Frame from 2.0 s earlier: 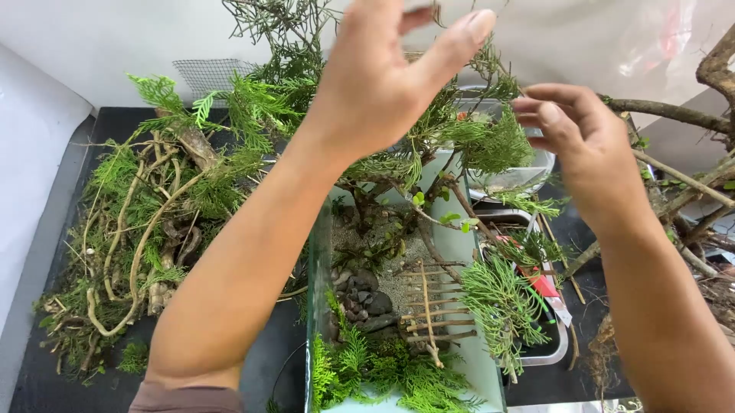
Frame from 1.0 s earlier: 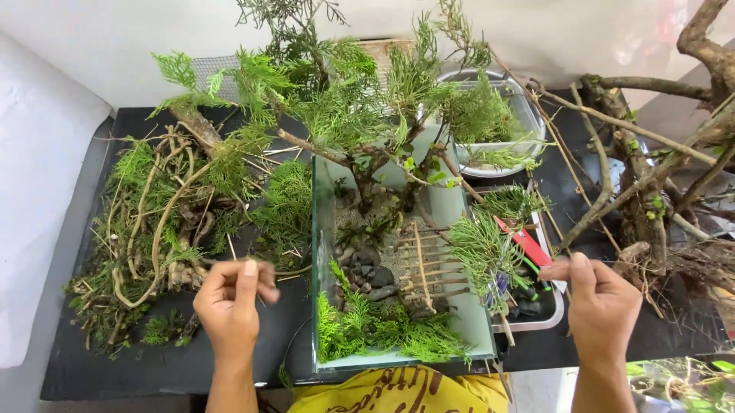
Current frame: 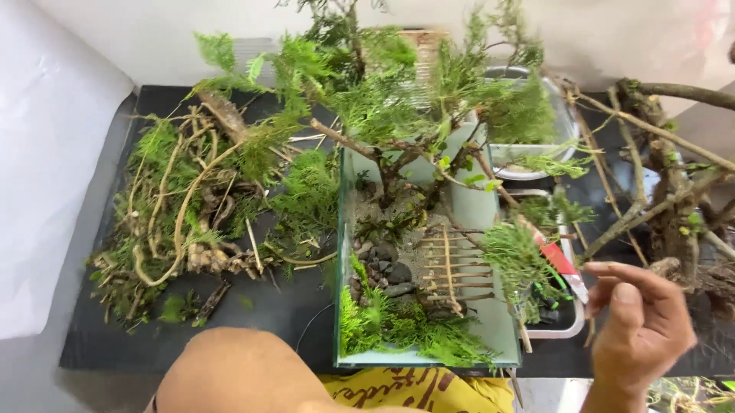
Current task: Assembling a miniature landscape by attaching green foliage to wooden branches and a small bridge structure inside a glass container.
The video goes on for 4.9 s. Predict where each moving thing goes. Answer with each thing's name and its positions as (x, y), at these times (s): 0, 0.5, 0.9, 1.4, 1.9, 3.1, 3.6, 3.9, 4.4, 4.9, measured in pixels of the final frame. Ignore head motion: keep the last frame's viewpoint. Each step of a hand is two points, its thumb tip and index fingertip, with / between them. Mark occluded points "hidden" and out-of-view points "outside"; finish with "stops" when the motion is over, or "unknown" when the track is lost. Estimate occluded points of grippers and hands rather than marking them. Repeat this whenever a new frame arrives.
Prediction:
flat green cypress sprig: (308, 189) (308, 189) (308, 189) (308, 189) (308, 189) (308, 189) (308, 189) (308, 189) (308, 189) (303, 212)
left hand: outside/(437, 390) (401, 296)/(422, 278) (417, 248)/(408, 226) (439, 258)/(418, 268) (317, 212)/(323, 215) (285, 256)/(259, 245) (297, 240)/(297, 223) (297, 237)/(314, 214) (308, 219)/(303, 220) (244, 191)/(254, 197)
right hand: (624, 281)/(607, 271) (638, 287)/(624, 270) (617, 219)/(608, 206) (383, 217)/(413, 216) (616, 148)/(617, 196) (555, 258)/(571, 232) (565, 266)/(564, 253) (540, 252)/(544, 238) (534, 251)/(550, 239) (551, 256)/(558, 247)

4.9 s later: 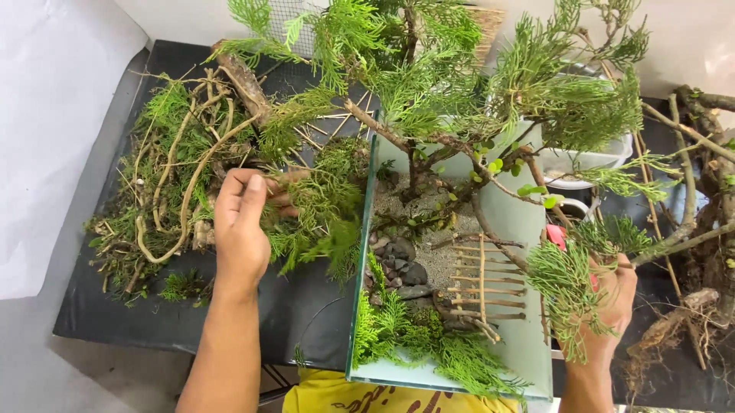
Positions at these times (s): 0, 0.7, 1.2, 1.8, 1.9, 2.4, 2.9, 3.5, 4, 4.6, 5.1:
flat green cypress sprig: (322, 206) (304, 210) (315, 183) (267, 184) (250, 182) (299, 128) (331, 185) stops
left hand: (259, 179)/(270, 186) (232, 167)/(242, 178) (210, 145)/(227, 147) (206, 153)/(219, 158) (192, 151)/(202, 157) (301, 151)/(295, 122) (281, 183)/(279, 189) (280, 195)/(275, 197) (257, 174)/(247, 175) (271, 184)/(256, 192) (271, 188)/(259, 198)
right hand: (580, 273)/(590, 264) (602, 289)/(614, 263) (723, 292)/(729, 244) (533, 242)/(531, 214) (538, 248)/(541, 208) (546, 272)/(542, 230) (547, 280)/(541, 248) (562, 290)/(555, 259) (559, 291)/(556, 260) (556, 294)/(549, 266) (554, 304)/(548, 273)

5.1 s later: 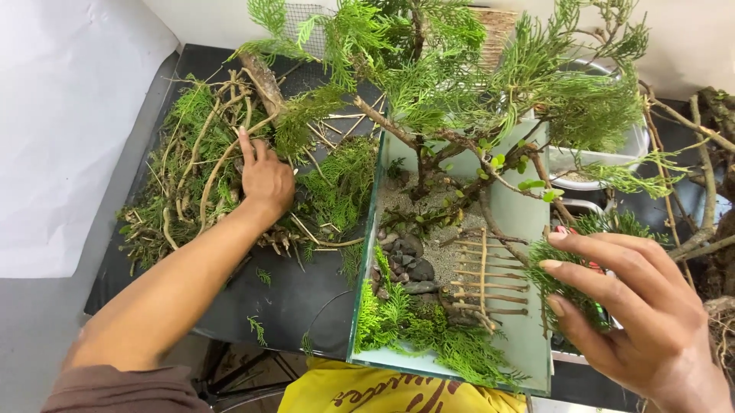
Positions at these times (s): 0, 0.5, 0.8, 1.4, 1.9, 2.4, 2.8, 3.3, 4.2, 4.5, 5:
tangled bunch of roots, vines and greenery: (207, 174) (213, 181) (209, 184) (210, 195) (209, 193) (176, 202) stops
forked twig with olive-green foliage: hidden hidden hidden hidden hidden hidden hidden hidden (247, 90) (176, 81) (231, 128)
left hand: (286, 183)/(274, 192) (266, 161)/(226, 173) (249, 162)/(205, 178) (244, 164)/(234, 170) (222, 111)/(214, 128) (271, 134)/(281, 116) (273, 149)/(277, 127) (261, 139)/(259, 155) (263, 120)/(273, 121) (211, 110)/(221, 112) (292, 192)/(299, 188)
right hand: (554, 297)/(549, 266) (561, 296)/(557, 267) (561, 296)/(559, 264) (565, 296)/(560, 265) (564, 299)/(559, 268) (563, 297)/(558, 266) (558, 299)/(557, 268) (564, 302)/(558, 273) (567, 301)/(561, 273) (569, 304)/(563, 274) (513, 301)/(515, 269)

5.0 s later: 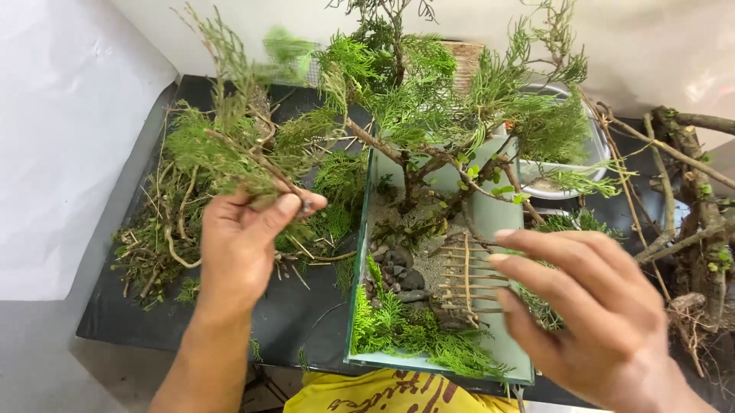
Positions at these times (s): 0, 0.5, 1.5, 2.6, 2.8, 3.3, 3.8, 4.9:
forked twig with olive-green foliage: (243, 143) (274, 158) (310, 194) (349, 216) (346, 233) (348, 240) (363, 234) (343, 158)
left hand: (296, 200)/(303, 196) (336, 206)/(332, 194) (361, 246)/(359, 235) (379, 280)/(386, 256) (387, 275)/(393, 259) (349, 288)/(389, 277) (386, 282)/(350, 298) (377, 215)/(374, 203)
right hand: (496, 289)/(495, 259) (348, 251)/(366, 225) (395, 238)/(396, 227) (409, 267)/(410, 262) (401, 274)/(404, 277) (403, 269)/(404, 279) (409, 264)/(409, 273) (424, 259)/(411, 231)

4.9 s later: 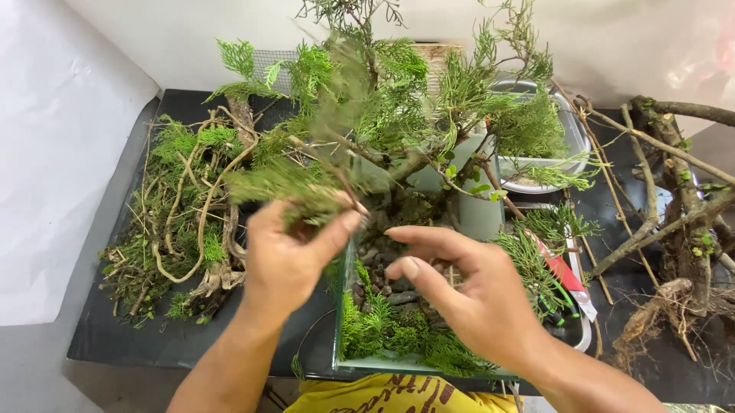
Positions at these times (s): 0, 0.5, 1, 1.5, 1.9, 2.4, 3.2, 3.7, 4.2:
forked twig with olive-green foliage: (316, 166) (283, 134) (291, 145) (241, 114) (225, 89) (255, 120) (305, 126) (354, 151) (484, 133)
left hand: (354, 221)/(351, 209) (319, 177)/(312, 171) (324, 185)/(317, 183) (286, 151)/(278, 141) (283, 129)/(265, 111) (299, 167)/(285, 149) (332, 184)/(320, 169) (366, 214)/(357, 195) (468, 208)/(460, 180)
right hand: (402, 262)/(390, 235) (620, 256)/(605, 235) (633, 255)/(621, 239) (625, 257)/(613, 243) (630, 259)/(616, 246) (627, 255)/(616, 245) (634, 201)/(618, 193) (646, 206)/(630, 199) (541, 232)/(539, 204)

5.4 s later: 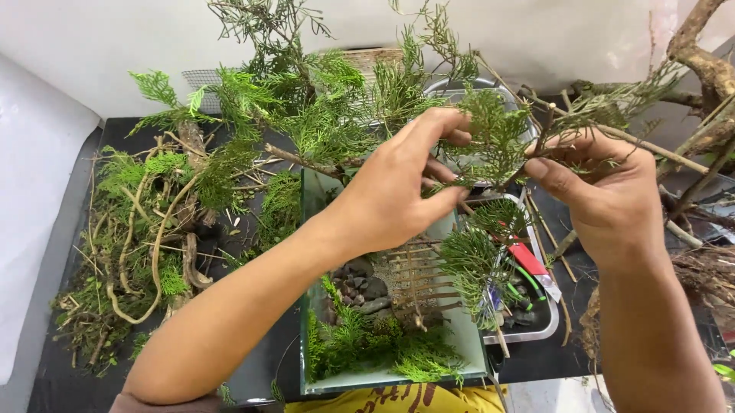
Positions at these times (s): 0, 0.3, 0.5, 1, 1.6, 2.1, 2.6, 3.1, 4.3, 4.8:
forked twig with olive-green foliage: (537, 132) (530, 137) (552, 147) (534, 161) (510, 167) (501, 173) (503, 173) (501, 172) (550, 144) (527, 121)
left hand: (462, 193)/(472, 127) (435, 187)/(456, 129) (423, 190)/(444, 141) (424, 223)/(451, 180) (455, 192)/(464, 169) (449, 191)/(464, 168) (443, 192)/(455, 162) (435, 195)/(447, 166) (412, 193)/(420, 171) (412, 210)/(415, 189)
right hand: (531, 165)/(544, 157) (519, 180)/(525, 163) (555, 178)/(565, 158) (520, 186)/(521, 168) (500, 188)/(500, 174) (495, 195)/(493, 177) (495, 195)/(495, 180) (496, 196)/(498, 183) (540, 175)/(545, 164) (519, 172)/(531, 153)

